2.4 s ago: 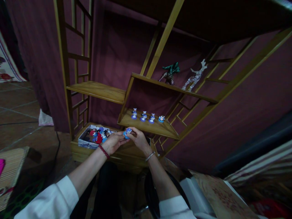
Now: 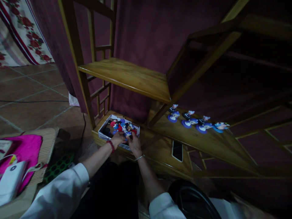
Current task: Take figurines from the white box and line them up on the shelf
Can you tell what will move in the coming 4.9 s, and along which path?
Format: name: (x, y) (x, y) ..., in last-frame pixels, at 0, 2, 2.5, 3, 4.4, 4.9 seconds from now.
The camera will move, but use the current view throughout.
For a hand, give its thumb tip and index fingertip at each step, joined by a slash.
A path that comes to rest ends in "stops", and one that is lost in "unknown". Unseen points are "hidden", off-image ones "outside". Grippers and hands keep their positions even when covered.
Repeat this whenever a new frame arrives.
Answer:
left hand: (127, 140)/(128, 135) (113, 134)/(112, 132) (112, 132)/(113, 132) (112, 130)/(113, 131) (116, 130)/(115, 126) (119, 127)/(117, 130)

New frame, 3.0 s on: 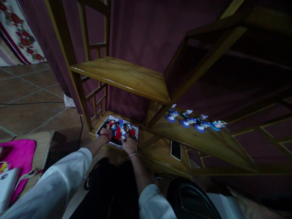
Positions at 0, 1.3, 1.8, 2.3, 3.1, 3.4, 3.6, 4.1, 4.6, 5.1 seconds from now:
purple and white cartoon figurine: (123, 134) (124, 135) (126, 133) (127, 134) (132, 142) (138, 144) (138, 149) (138, 165) (136, 169) (130, 167)
purple round base: hidden hidden hidden (120, 137) (125, 147) (128, 152) (130, 159) (129, 172) (128, 174) (123, 172)
left hand: (110, 132)/(111, 132) (114, 131)/(113, 127) (116, 129)/(115, 131) (120, 133)/(118, 135) (123, 149)/(124, 141) (125, 156)/(127, 147) (127, 163)/(128, 151) (124, 176)/(125, 161) (124, 178)/(127, 164) (118, 172)/(121, 168)
right hand: (123, 139)/(125, 137) (123, 138)/(125, 136) (125, 137)/(126, 133) (125, 138)/(125, 134) (129, 147)/(130, 140) (132, 149)/(135, 143) (134, 155)/(136, 146) (133, 174)/(136, 156) (132, 179)/(136, 160) (126, 177)/(130, 158)

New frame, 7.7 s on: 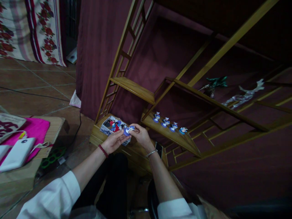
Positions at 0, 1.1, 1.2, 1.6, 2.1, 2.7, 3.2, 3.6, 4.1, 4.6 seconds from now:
purple and white cartoon figurine: (130, 129) (128, 134) stops
purple round base: (126, 132) (125, 137) stops
right hand: (129, 132)/(129, 127) (128, 136)/(126, 132) (128, 136)/(126, 132) (127, 135)/(127, 132) (128, 137)/(126, 134) (129, 137)/(128, 131) stops

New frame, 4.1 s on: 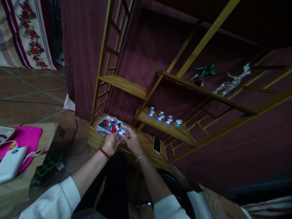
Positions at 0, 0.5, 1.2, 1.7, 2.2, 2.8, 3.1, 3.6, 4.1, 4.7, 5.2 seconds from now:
purple and white cartoon figurine: (123, 131) (123, 131) (123, 132) (123, 131) (127, 131) (137, 130) (145, 131) (161, 132) (176, 132) (174, 130) (167, 124)
purple round base: (120, 134) (121, 135) (121, 136) (121, 134) (125, 134) (134, 132) (144, 133) (159, 133) (173, 133) (172, 132) (165, 126)
left hand: (119, 134)/(121, 132) (119, 134)/(121, 132) (120, 135)/(123, 133) (121, 133)/(123, 132) (124, 133)/(125, 132) (133, 130)/(133, 131) (142, 132)/(141, 131) (157, 134)/(157, 132) (170, 139)/(175, 137) (168, 138)/(174, 136) (158, 125)/(159, 124)
right hand: (123, 135)/(123, 128) (123, 134)/(123, 130) (123, 135)/(122, 132) (123, 135)/(124, 129) (125, 136)/(126, 131) (135, 135)/(136, 129) (143, 135)/(144, 129) (159, 136)/(159, 132) (172, 135)/(174, 133) (172, 133)/(173, 131) (165, 127)/(166, 125)

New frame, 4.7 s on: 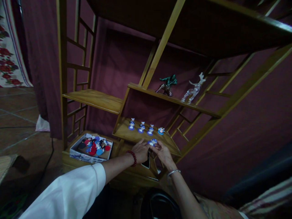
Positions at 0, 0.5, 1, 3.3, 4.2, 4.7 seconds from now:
purple and white cartoon figurine: (153, 142) (146, 136) (140, 134) stops
purple round base: (151, 144) (143, 138) (138, 136) stops
left hand: (146, 154)/(152, 149) (136, 139)/(137, 137) (130, 134)/(130, 132) (132, 133)/(131, 127) (133, 128)/(130, 122) (132, 128)/(130, 120)
right hand: (151, 146)/(152, 143) (143, 140)/(145, 137) (138, 138)/(140, 134) (138, 138)/(140, 137) stops

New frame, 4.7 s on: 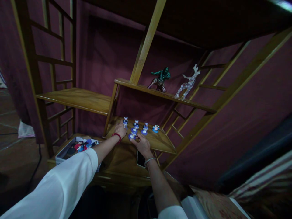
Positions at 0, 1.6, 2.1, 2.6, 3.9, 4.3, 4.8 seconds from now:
right hand: (132, 139)/(134, 139) (132, 139)/(134, 138) (129, 138)/(130, 136) (135, 129)/(136, 125) (146, 125)/(144, 122) (146, 127)/(144, 125) (137, 124)/(135, 119)

